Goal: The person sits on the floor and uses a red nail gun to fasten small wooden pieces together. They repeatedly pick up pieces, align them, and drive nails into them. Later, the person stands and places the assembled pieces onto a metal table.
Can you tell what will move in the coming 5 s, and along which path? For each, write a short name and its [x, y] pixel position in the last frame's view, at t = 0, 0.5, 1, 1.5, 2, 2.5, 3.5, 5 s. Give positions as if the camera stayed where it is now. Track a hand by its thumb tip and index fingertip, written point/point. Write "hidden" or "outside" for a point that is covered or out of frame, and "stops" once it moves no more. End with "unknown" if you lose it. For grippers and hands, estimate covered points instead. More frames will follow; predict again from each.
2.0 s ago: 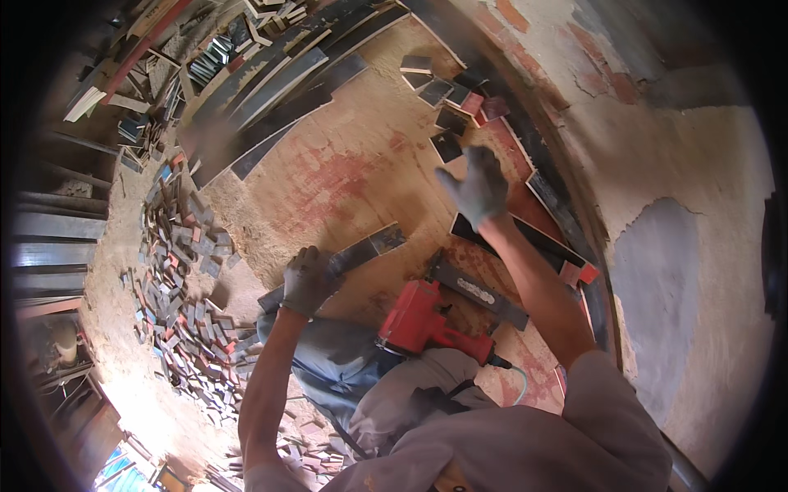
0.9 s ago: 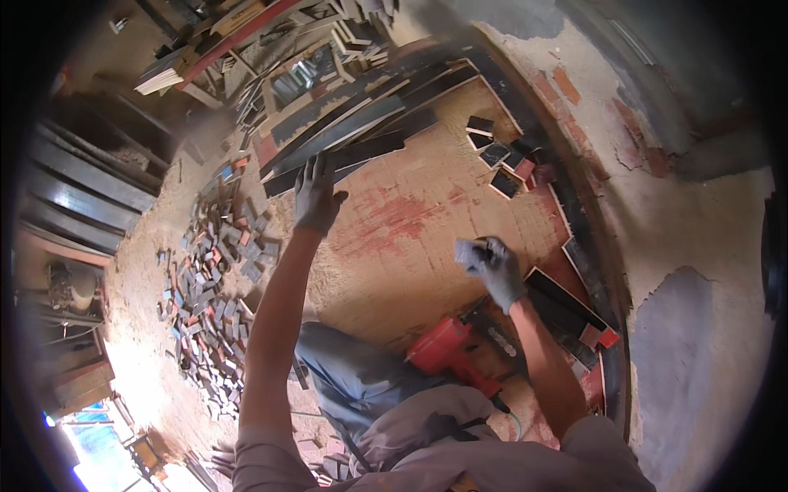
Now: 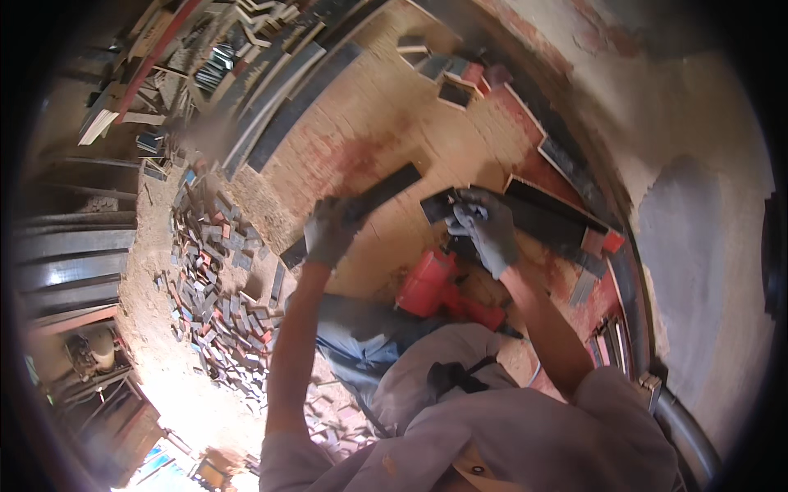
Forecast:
red nail gun: [441, 289] [441, 289] [440, 282] [464, 280] [493, 261] [472, 233] [456, 284] [447, 290]
dark wooden strip: [355, 212] [359, 240] [358, 239] [360, 239] [360, 236] [352, 242] [360, 236] hidden
dark wooden strip: [299, 105] [299, 105] [299, 105] [299, 105] [299, 105] [299, 105] [299, 105] [338, 216]
small dark wooden block: [461, 207] [416, 201] [410, 200] [409, 202] [414, 201] [414, 201] [410, 201] hidden
left hand: [362, 219]/[352, 199] [416, 224]/[401, 188] [407, 219]/[398, 190] [405, 219]/[397, 191] [407, 220]/[403, 197] [410, 221]/[406, 194] [367, 258]/[352, 231] [364, 222]/[351, 201]
right hand: [457, 208]/[455, 195] [436, 203]/[443, 189] [443, 313]/[467, 269] [461, 314]/[479, 265] [475, 306]/[482, 277] [460, 260]/[469, 255] [466, 317]/[482, 271] [433, 80]/[430, 62]

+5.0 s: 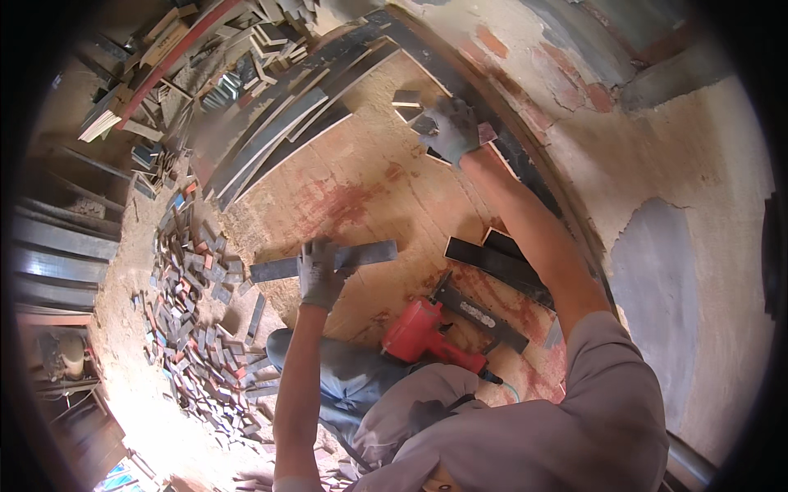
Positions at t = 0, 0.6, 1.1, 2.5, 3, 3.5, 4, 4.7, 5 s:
red nail gun: [431, 332] [431, 332] [431, 332] [483, 309] [437, 283] [437, 295] [420, 340] stops
dark wooden strip: [326, 260] [329, 288] [324, 292] [327, 292] [332, 294] [333, 289] [302, 291] hidden hidden
dark wooden strip: hidden hidden hidden hidden hidden hidden hidden [270, 138] [286, 143]
small dark wooden block: [427, 124] [408, 257] [385, 258] [387, 257] [387, 257] [385, 257] [333, 248] hidden hidden
small black wooden block: [438, 153] [438, 153] [438, 153] [438, 153] [438, 153] [438, 153] [438, 153] [419, 190] [428, 189]
left hand: [351, 266]/[340, 246] [389, 282]/[359, 243] [385, 276]/[368, 247] [388, 272]/[377, 255] [388, 269]/[378, 256] [372, 285]/[357, 257] [303, 312]/[283, 295] [272, 159]/[256, 130] [298, 172]/[287, 151]
right hand: [424, 135]/[422, 117] [399, 255]/[402, 246] [447, 350]/[451, 332] [462, 337]/[465, 328] [433, 306]/[437, 310] [435, 312]/[436, 285] [435, 350]/[442, 325] [418, 207]/[424, 188] [426, 207]/[431, 189]

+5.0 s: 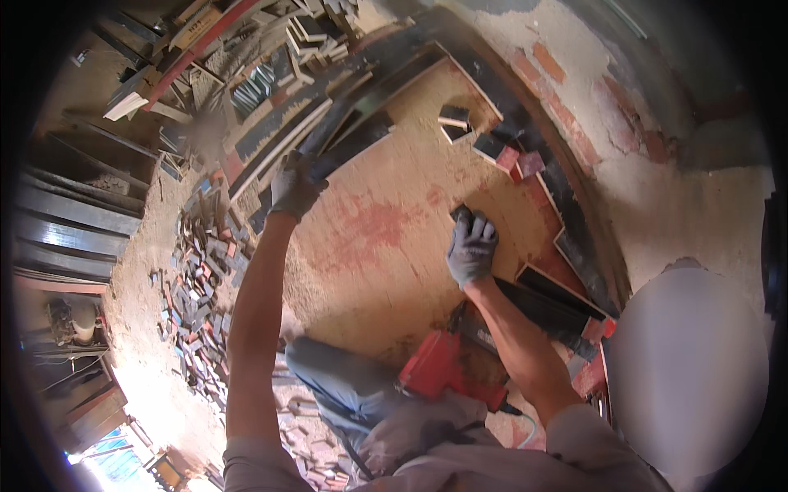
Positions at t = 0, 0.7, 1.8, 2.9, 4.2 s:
red nail gun: [443, 367] [443, 367] [491, 346] [459, 314] [442, 359]
dark wooden strip: [314, 150] [348, 309] [357, 308] [349, 309] hidden
blue-grey wooden strip: hidden [290, 166] [290, 166] [290, 166] [319, 142]
small black wooden block: [462, 215] [408, 280] [413, 278] [409, 280] hidden
left hand: [326, 183]/[314, 159] [406, 298]/[393, 261] [410, 290]/[397, 268] [409, 290]/[398, 268] [299, 196]/[273, 165]
right hand: [457, 230]/[464, 213] [442, 317]/[446, 301] [467, 377]/[480, 350] [450, 336]/[457, 329] [521, 178]/[526, 166]

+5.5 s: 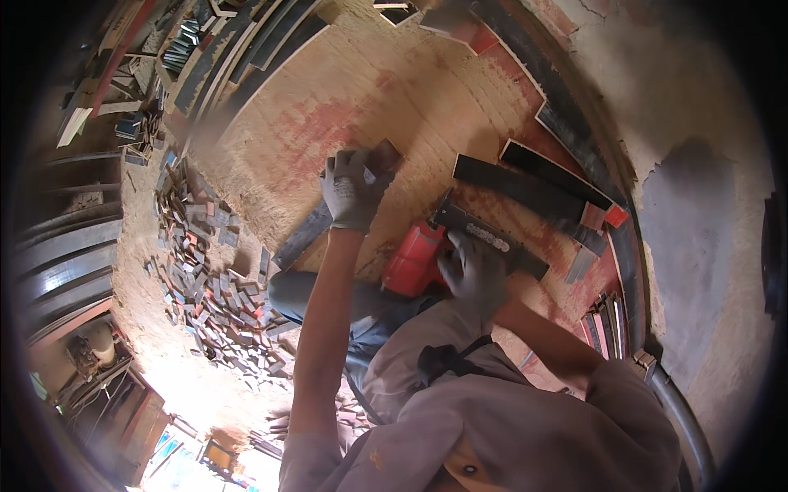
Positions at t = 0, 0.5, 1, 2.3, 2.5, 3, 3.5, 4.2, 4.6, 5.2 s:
red nail gun: [425, 258] [431, 258] [442, 181] [427, 271] [430, 270] [430, 270] [430, 270] [430, 270] [426, 258] [484, 222]
blue-grey wooden strip: [325, 215] [326, 217] [330, 213] [260, 261] [239, 293] hidden hidden hidden hidden hidden
black wooden strip: [256, 80] [256, 80] [256, 80] [256, 80] [256, 80] [255, 105] [346, 206] [337, 224] stops
small reddish-brown wooden block: [383, 157] [386, 156] [374, 159] [258, 209] [238, 246] hidden hidden hidden hidden hidden
small black wooden block: [441, 19] [441, 19] [441, 19] [441, 19] [441, 19] [441, 19] [445, 19] [398, 173] stops
left hand: [388, 176]/[368, 153] [389, 172]/[367, 153] [393, 162]/[378, 155] [271, 272]/[247, 266] [256, 311]/[224, 303] [286, 164]/[242, 132] [352, 217]/[340, 194] [400, 196]/[378, 165] stops
right hand: [443, 257]/[454, 229] [437, 287]/[453, 234] [436, 207]/[444, 207] [453, 276]/[458, 258] [412, 146]/[403, 115] [340, 83]/[332, 68] [448, 35]/[446, 26] [452, 269]/[460, 235] [432, 284]/[453, 238] [466, 262]/[469, 235]

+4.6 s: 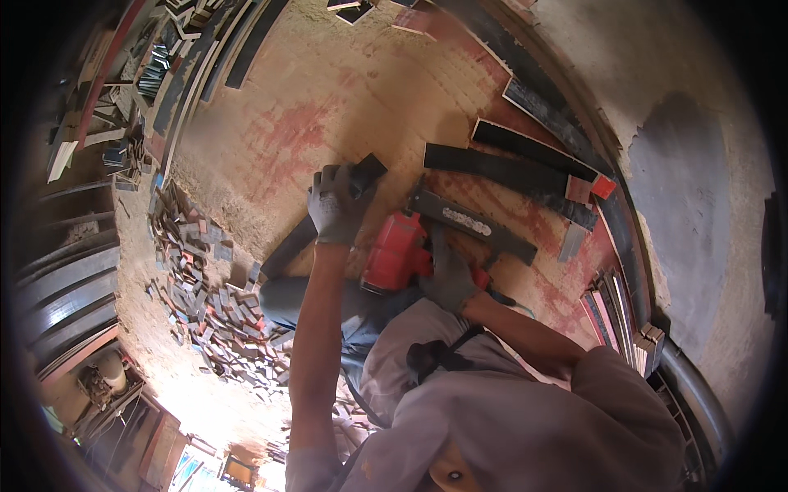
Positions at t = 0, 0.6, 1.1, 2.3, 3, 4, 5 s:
red nail gun: [406, 250] [455, 205] [422, 203] [391, 272] [391, 272] [391, 272] [411, 246]
black wooden strip: [314, 224] [317, 221] [315, 223] [250, 324] hidden hidden hidden
black wooden strip: [255, 39] [255, 39] [255, 39] [255, 39] [282, 145] [289, 239] [297, 234]
small red wooden block: [412, 20] [412, 20] [412, 20] [412, 20] [412, 20] [358, 191] [355, 183]
left hand: [373, 190]/[352, 167] [373, 189]/[354, 167] [376, 188]/[359, 164] [265, 341]/[239, 333] [301, 238]/[236, 215] [378, 205]/[342, 167] [361, 199]/[340, 171]
right hand: [420, 276]/[435, 228] [447, 249]/[448, 221] [424, 236]/[431, 230] [391, 150]/[390, 131] [269, 189]/[266, 186] [378, 194]/[371, 196] [425, 278]/[447, 223]

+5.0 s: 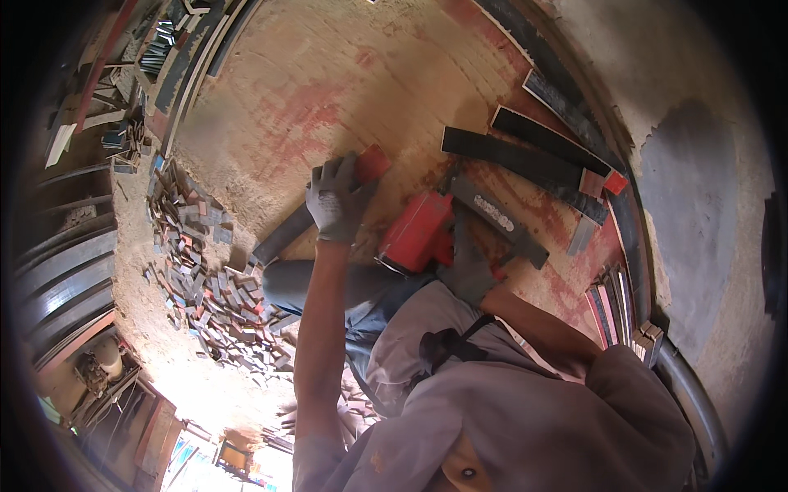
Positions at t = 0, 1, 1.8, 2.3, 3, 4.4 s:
red nail gun: [425, 231] [456, 198] [439, 192] [436, 261] [432, 249] [432, 249]
long black wooden strip: hidden hidden hidden hidden [196, 59] [224, 21]
small red wooden block: [460, 8] [460, 8] [460, 8] [460, 8] [460, 8] [461, 74]
left hand: [373, 182]/[352, 152] [377, 182]/[354, 156] [377, 180]/[353, 147] [327, 217]/[313, 201] [393, 149]/[368, 113] [217, 78]/[199, 67]
right hand: [436, 265]/[460, 209] [443, 238]/[446, 231] [429, 232]/[430, 219] [451, 277]/[459, 238] [471, 45]/[455, 25] [461, 71]/[466, 54]

